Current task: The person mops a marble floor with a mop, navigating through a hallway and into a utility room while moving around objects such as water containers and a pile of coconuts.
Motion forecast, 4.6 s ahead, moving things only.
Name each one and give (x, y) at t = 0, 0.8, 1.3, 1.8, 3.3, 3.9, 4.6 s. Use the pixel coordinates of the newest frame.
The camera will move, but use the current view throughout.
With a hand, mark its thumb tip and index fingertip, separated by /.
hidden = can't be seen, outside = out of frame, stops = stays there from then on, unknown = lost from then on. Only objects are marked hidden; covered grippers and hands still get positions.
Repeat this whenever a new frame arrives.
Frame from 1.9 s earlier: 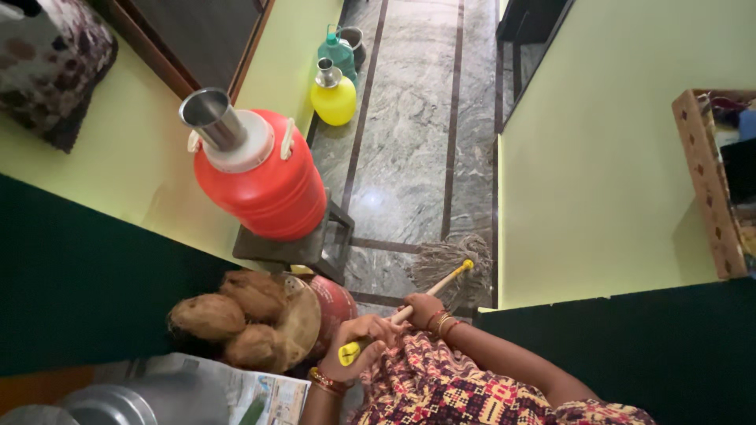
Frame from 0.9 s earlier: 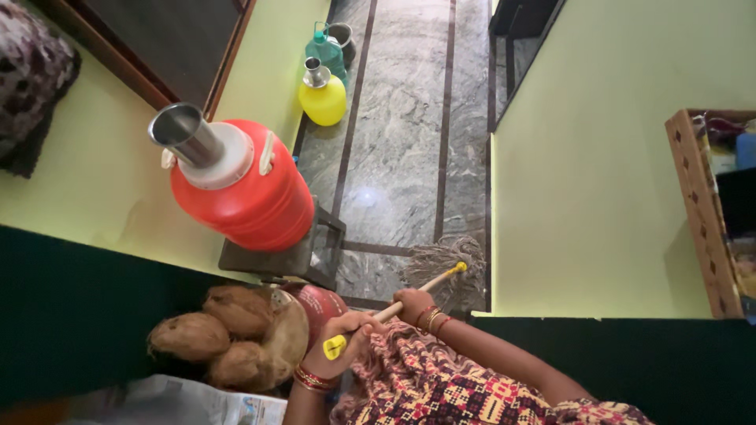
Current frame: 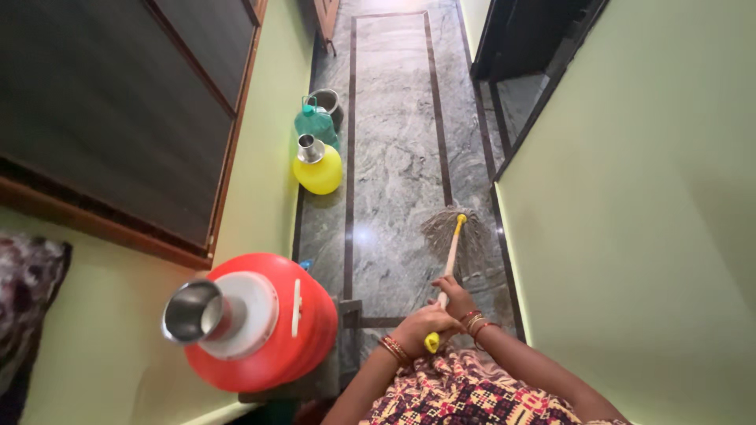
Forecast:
string mop with wooden handle and yellow ends: (452, 253) (459, 285) (468, 260) (469, 212) (437, 58) (448, 19) outside
left hand: (453, 337)/(462, 332) (463, 394)/(469, 394) (465, 364)/(473, 366) (455, 288)/(463, 287) (414, 96)/(422, 92) (431, 52)/(436, 50) (432, 29)/(436, 26)
right hand: (433, 303)/(431, 287) (438, 326)/(438, 332) (440, 307)/(448, 306) (439, 255)/(447, 254) (413, 97)/(419, 96) (424, 55)/(430, 53) (423, 34)/(429, 33)

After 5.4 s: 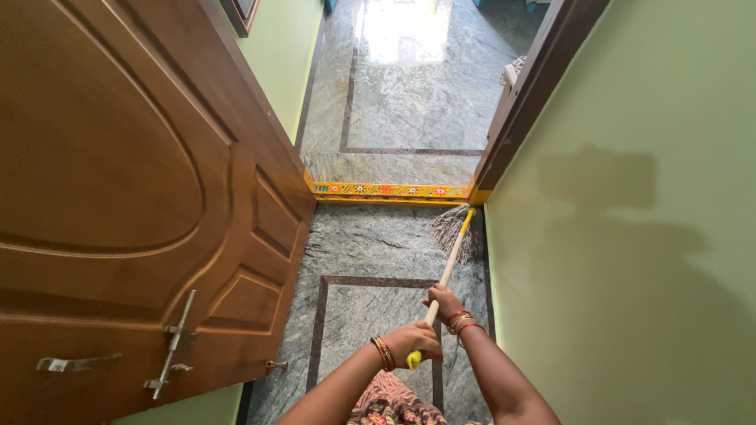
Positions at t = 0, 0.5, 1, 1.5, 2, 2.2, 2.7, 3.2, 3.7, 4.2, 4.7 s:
string mop with wooden handle and yellow ends: (457, 248) (452, 238) (411, 237) (305, 237) (336, 265) (369, 275) (444, 293) (420, 299) (290, 304) (310, 315) (400, 308)
left hand: (431, 359)/(437, 360) (420, 352)/(426, 354) (360, 338)/(370, 341) (300, 329)/(306, 328) (332, 358)/(320, 355) (366, 374)/(353, 369) (429, 402)/(415, 395) (379, 415)/(364, 408) outside outside outside
right hand: (418, 298)/(429, 296) (412, 290)/(422, 289) (373, 278)/(383, 278) (297, 289)/(307, 282) (329, 316)/(335, 311) (358, 321)/(362, 316) (416, 331)/(423, 329) (381, 337)/(387, 336) (279, 357)/(285, 353) (296, 370)/(299, 362) (365, 353)/(368, 348)

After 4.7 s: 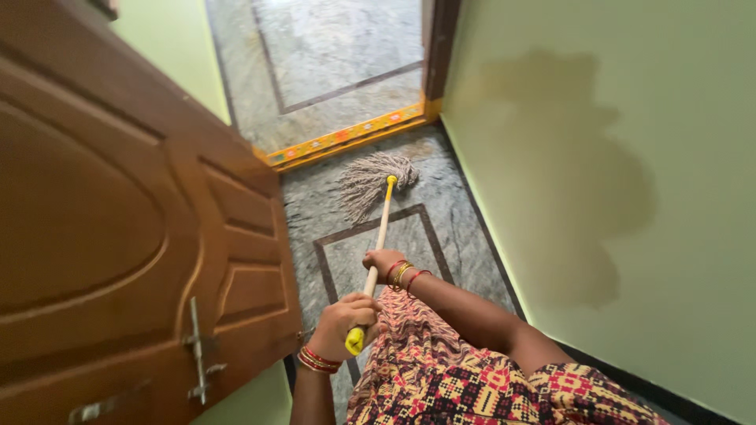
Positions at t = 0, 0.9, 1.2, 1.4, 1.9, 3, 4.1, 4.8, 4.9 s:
string mop with wooden handle and yellow ends: (385, 217) (391, 244) (321, 292) (306, 308) (383, 282) (460, 251) (442, 242) (454, 148) (450, 136)
left hand: (382, 327)/(368, 327) (368, 373)/(355, 376) outside outside (377, 413)/(365, 421) (452, 365)/(436, 369) (419, 334)/(406, 335) (359, 247)/(351, 230) (340, 227)/(332, 215)
right hand: (372, 277)/(374, 272) (374, 304)/(383, 299) (326, 354)/(329, 348) (318, 369)/(324, 359) (377, 342)/(375, 333) (429, 302)/(437, 298) (407, 288)/(415, 281) (434, 135)/(442, 146) (432, 109)/(439, 120)

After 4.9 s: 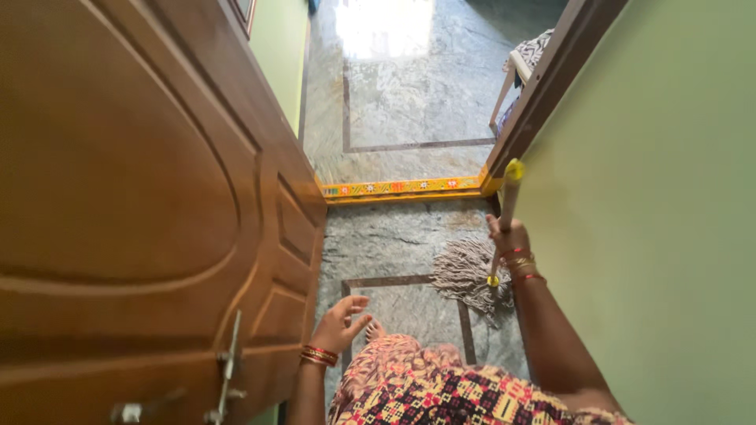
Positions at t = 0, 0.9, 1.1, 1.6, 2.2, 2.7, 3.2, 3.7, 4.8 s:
string mop with wooden handle and yellow ends: (500, 246) (507, 162) (509, 149) (544, 32) outside outside outside outside outside
left hand: (370, 318)/(365, 300) (365, 131)/(353, 102) (357, 125)/(345, 100) (376, 81)/(371, 71) (405, 34)/(404, 30) outside outside outside outside
right hand: (488, 215)/(493, 226) (515, 117)/(517, 127) (519, 102)/(520, 114) outside outside (421, 11)/(424, 13) outside outside outside

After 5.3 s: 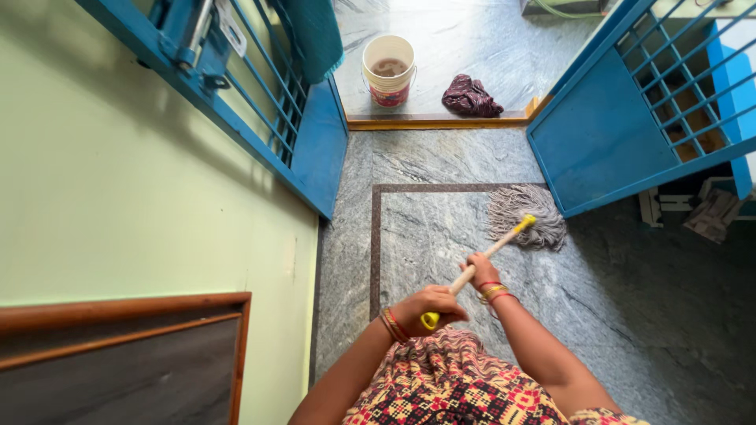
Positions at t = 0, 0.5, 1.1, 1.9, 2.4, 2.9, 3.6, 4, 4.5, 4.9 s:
string mop with wooden handle and yellow ends: (502, 241) (367, 196) (371, 179) (491, 173) (564, 207) (557, 241) (357, 219) (301, 282) (409, 229) (513, 211)
left hand: (459, 327)/(465, 324) (347, 306)/(356, 297) (375, 294)/(381, 281) (470, 305)/(486, 299) (516, 314)/(533, 313) (495, 303)/(507, 297) (326, 345)/(329, 334) outside/(307, 409) (417, 340)/(419, 331) (480, 298)/(481, 293)
right hand: (455, 260)/(465, 262) (345, 250)/(351, 248) (358, 248)/(363, 242) (457, 234)/(460, 232) (500, 250)/(505, 250) (493, 250)/(504, 256) (338, 266)/(344, 263) (312, 333)/(319, 324) (394, 271)/(402, 267) (468, 242)/(480, 241)

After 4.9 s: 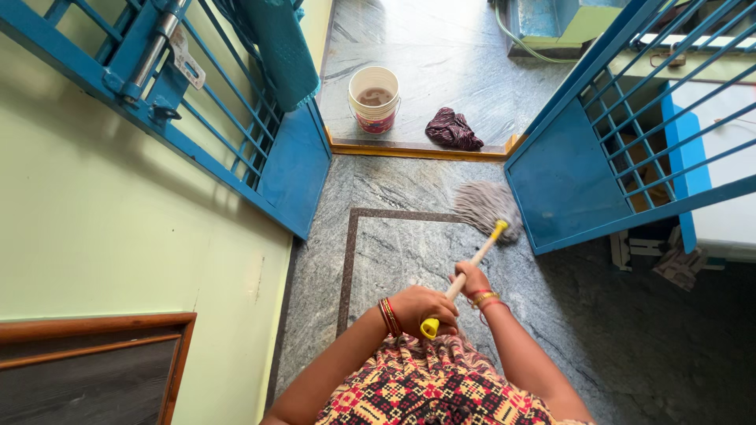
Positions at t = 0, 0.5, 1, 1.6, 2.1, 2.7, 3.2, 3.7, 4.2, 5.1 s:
string mop with wooden handle and yellow ends: (484, 248) (448, 262) (317, 240) (338, 247) (458, 283) (439, 299) (279, 285) (296, 290) (423, 287) (371, 324)
left hand: (450, 334)/(451, 328) (385, 316)/(388, 314) (263, 352)/(262, 348) (310, 352)/(299, 350) (421, 419)/(409, 407) (349, 392)/(341, 383) outside (240, 422)/outside (373, 411)/(356, 408) outside
right hand: (444, 275)/(455, 274) (407, 278)/(415, 278) (298, 291)/(303, 286) (322, 293)/(326, 288) (417, 318)/(425, 321) (391, 313)/(398, 316) (255, 340)/(263, 335) (274, 344)/(278, 338) (382, 319)/(386, 315) (335, 355)/(343, 352)

